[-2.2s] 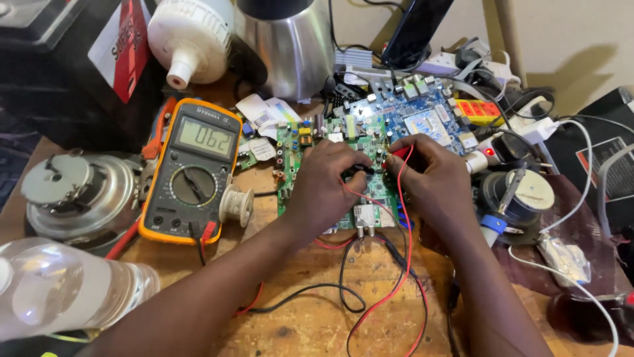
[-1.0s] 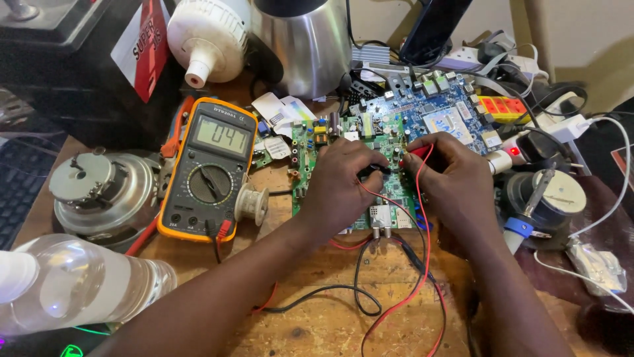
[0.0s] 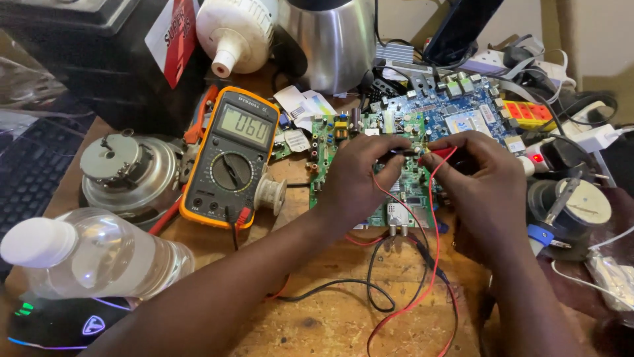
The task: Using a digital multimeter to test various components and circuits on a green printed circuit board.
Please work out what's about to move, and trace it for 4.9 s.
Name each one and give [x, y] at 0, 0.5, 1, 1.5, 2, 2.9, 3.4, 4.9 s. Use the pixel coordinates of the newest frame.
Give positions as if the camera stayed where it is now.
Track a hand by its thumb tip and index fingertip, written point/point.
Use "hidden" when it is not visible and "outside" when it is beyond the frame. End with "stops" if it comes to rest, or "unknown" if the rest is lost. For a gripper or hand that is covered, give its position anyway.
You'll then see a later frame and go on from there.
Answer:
red multimeter probe: [441, 153] [395, 159] [401, 155] [397, 159] [401, 167] stops
black multimeter probe: [401, 153] [411, 157] [467, 140] [444, 153] stops
left hand: [403, 159]/[410, 143] [406, 167]/[418, 148] [404, 154]/[410, 152] [408, 155]/[414, 149] [409, 169]/[417, 163] stops
right hand: [425, 160]/[434, 156] [420, 172]/[412, 153] [462, 144]/[474, 134] [434, 159]/[437, 147] [435, 160]/[432, 148] stops

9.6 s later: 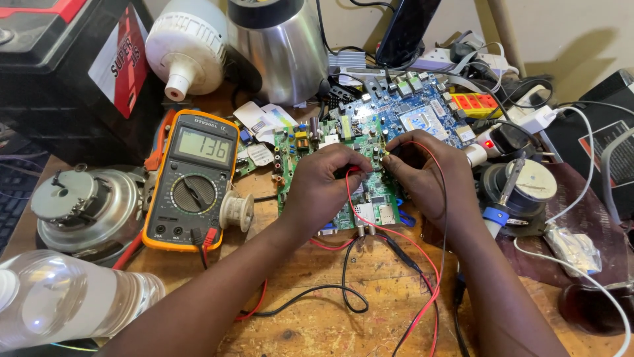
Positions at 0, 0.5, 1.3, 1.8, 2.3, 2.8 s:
red multimeter probe: [356, 170] [360, 168] [360, 169] [359, 170] [356, 158] [362, 140]
left hand: [361, 173]/[372, 166] [364, 172]/[371, 157] [365, 174]/[370, 165] [364, 174]/[370, 165] [360, 161]/[371, 153] [362, 142]/[378, 134]
right hand: [389, 153]/[389, 144] [388, 154]/[389, 144] [387, 154]/[388, 144] [391, 143]/[395, 137] [395, 141]/[396, 135] [389, 154]/[387, 139]

